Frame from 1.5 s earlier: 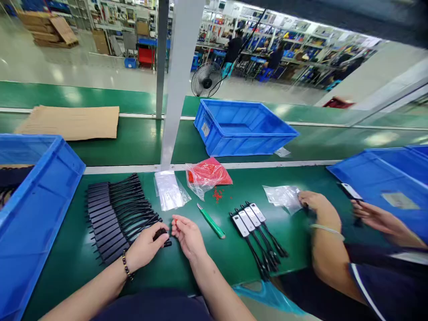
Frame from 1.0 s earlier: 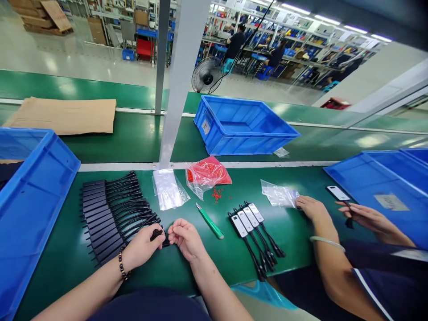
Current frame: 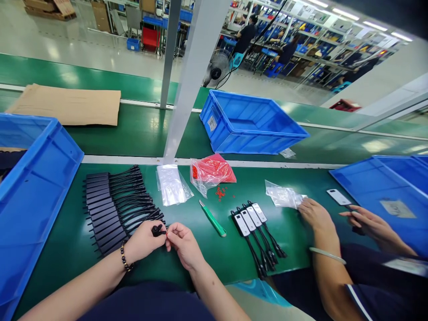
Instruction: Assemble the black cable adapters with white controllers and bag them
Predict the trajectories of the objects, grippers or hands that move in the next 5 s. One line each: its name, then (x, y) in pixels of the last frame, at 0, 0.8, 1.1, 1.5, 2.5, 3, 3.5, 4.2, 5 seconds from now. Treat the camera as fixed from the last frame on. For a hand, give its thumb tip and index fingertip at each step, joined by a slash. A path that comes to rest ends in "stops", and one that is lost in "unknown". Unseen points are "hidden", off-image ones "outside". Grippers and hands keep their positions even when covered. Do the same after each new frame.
left hand: (166, 236)/(166, 239) (165, 235)/(167, 234) (169, 231)/(163, 238) (167, 234)/(166, 239) (165, 233)/(165, 232) (167, 235)/(162, 237) (170, 228)/(174, 235) (166, 227)/(166, 228) (169, 228)/(162, 233)
right hand: (168, 233)/(169, 235) (170, 230)/(171, 237) (170, 231)/(170, 238) (167, 232)/(169, 238) (169, 229)/(170, 232) (164, 232)/(167, 236) (222, 202)/(218, 199) (203, 205)/(201, 208) (169, 225)/(171, 232)

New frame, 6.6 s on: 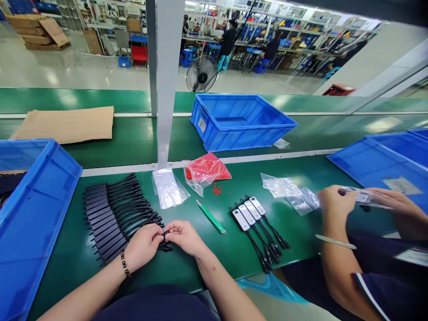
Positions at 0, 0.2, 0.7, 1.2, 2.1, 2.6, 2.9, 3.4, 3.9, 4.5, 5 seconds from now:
bunch of black cable adapters: (124, 249) (122, 248) (136, 261) stops
bunch of black cable adapters: (118, 227) (118, 227) (117, 233) (117, 232) (118, 236) stops
left hand: (162, 236)/(163, 242) (160, 233)/(162, 235) (148, 229)/(151, 221) (145, 230)/(150, 216) (155, 232)/(154, 230) (159, 224)/(158, 219) (157, 218)/(159, 222) (158, 222)/(154, 226) (159, 224)/(155, 233) (157, 219)/(159, 221) (157, 218)/(155, 224)
right hand: (164, 238)/(163, 233) (168, 237)/(166, 226) (184, 216)/(183, 214) (184, 216)/(184, 216) (157, 217)/(152, 218) (163, 213)/(164, 215) (159, 220)/(159, 222) (157, 219)/(159, 223) (158, 222)/(163, 225) (180, 197)/(162, 195) (158, 220)/(156, 218)

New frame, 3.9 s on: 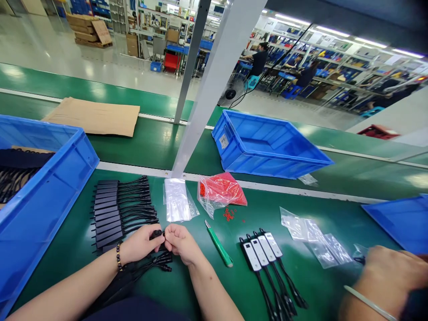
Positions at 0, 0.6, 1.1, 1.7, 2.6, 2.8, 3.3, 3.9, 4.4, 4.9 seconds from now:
bunch of black cable adapters: (122, 238) (123, 237) (122, 239) (123, 238) (123, 238) (122, 239) (124, 233) (123, 234) (126, 224) (124, 229)
left hand: (165, 237)/(159, 246) (164, 230)/(165, 233) (164, 229)/(161, 235) (164, 230)/(163, 236) (164, 233)/(158, 236) (165, 233)/(160, 240) (165, 225)/(165, 232) (160, 225)/(163, 231) (160, 222)/(162, 224) (162, 222)/(163, 222)
right hand: (164, 234)/(168, 238) (194, 214)/(174, 206) (165, 231)/(163, 229) (174, 224)/(173, 225) (166, 231)/(166, 235) (164, 231)/(166, 236) (212, 213)/(207, 212) (235, 216)/(230, 216) (235, 212)/(232, 208) (188, 207)/(187, 208)

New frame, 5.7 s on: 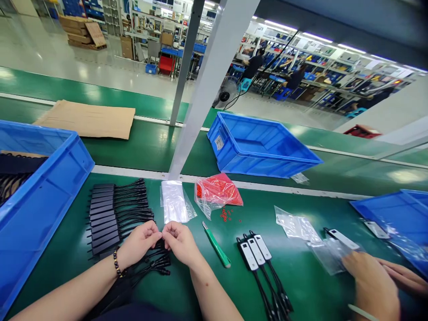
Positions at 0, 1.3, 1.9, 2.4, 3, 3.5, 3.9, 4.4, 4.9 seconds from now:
bunch of black cable adapters: (120, 244) (131, 260) stops
bunch of black cable adapters: (116, 221) (116, 221) (124, 231) (124, 231) (121, 229) stops
left hand: (162, 233)/(157, 239) (141, 218)/(145, 217) (142, 230)/(148, 230) (159, 223)/(157, 229) (159, 226)/(154, 233) (158, 222)/(158, 226) (160, 225)/(156, 231) (159, 223)/(160, 227) (158, 223)/(158, 222)
right hand: (163, 234)/(164, 236) (179, 220)/(179, 218) (177, 219)/(177, 218) (164, 222)/(163, 223) (160, 225)/(161, 228) (164, 220)/(164, 225) (160, 223)/(162, 228) (170, 217)/(167, 217) (171, 218)/(171, 217)

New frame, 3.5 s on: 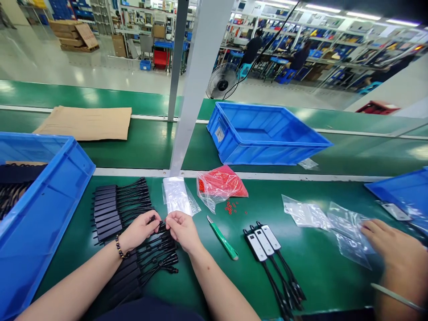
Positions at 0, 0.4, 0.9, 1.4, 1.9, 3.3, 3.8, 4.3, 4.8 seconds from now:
bunch of black cable adapters: (122, 229) (122, 229) (123, 228) (123, 227) (122, 230) (133, 248) stops
bunch of black cable adapters: (116, 209) (116, 209) (116, 209) (116, 209) (116, 209) (116, 209) (116, 218) (116, 219) (115, 226)
left hand: (161, 220)/(161, 224) (163, 223)/(159, 229) (162, 221)/(163, 225) (161, 221)/(161, 220) (160, 222)/(160, 223) (137, 207)/(140, 208) (139, 215)/(147, 210) (139, 211)/(142, 211) (142, 218)/(143, 221)
right hand: (166, 218)/(167, 222) (163, 221)/(165, 226) (172, 215)/(169, 214) (173, 215)/(173, 214) (165, 220)/(167, 222) (181, 208)/(182, 207) (179, 210)/(178, 209) stops

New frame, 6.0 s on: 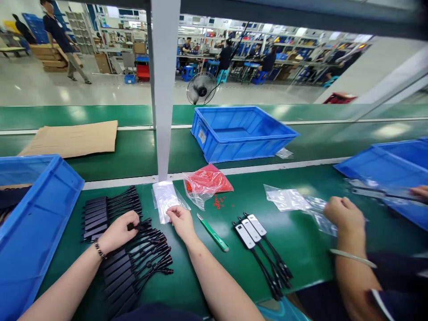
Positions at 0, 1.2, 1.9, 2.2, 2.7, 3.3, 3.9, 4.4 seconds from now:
left hand: (137, 229)/(138, 231) (143, 224)/(145, 226) (144, 227)/(142, 230) (144, 223)/(146, 227) (142, 220)/(145, 220) (145, 223)/(142, 228) (143, 216)/(146, 219) (140, 217)/(142, 216)
right hand: (169, 212)/(168, 212) (166, 213)/(166, 216) (147, 225)/(148, 228) (154, 217)/(153, 216) (150, 217)/(149, 218) (147, 223)/(146, 225) (225, 202)/(222, 203) (204, 202)/(202, 202)

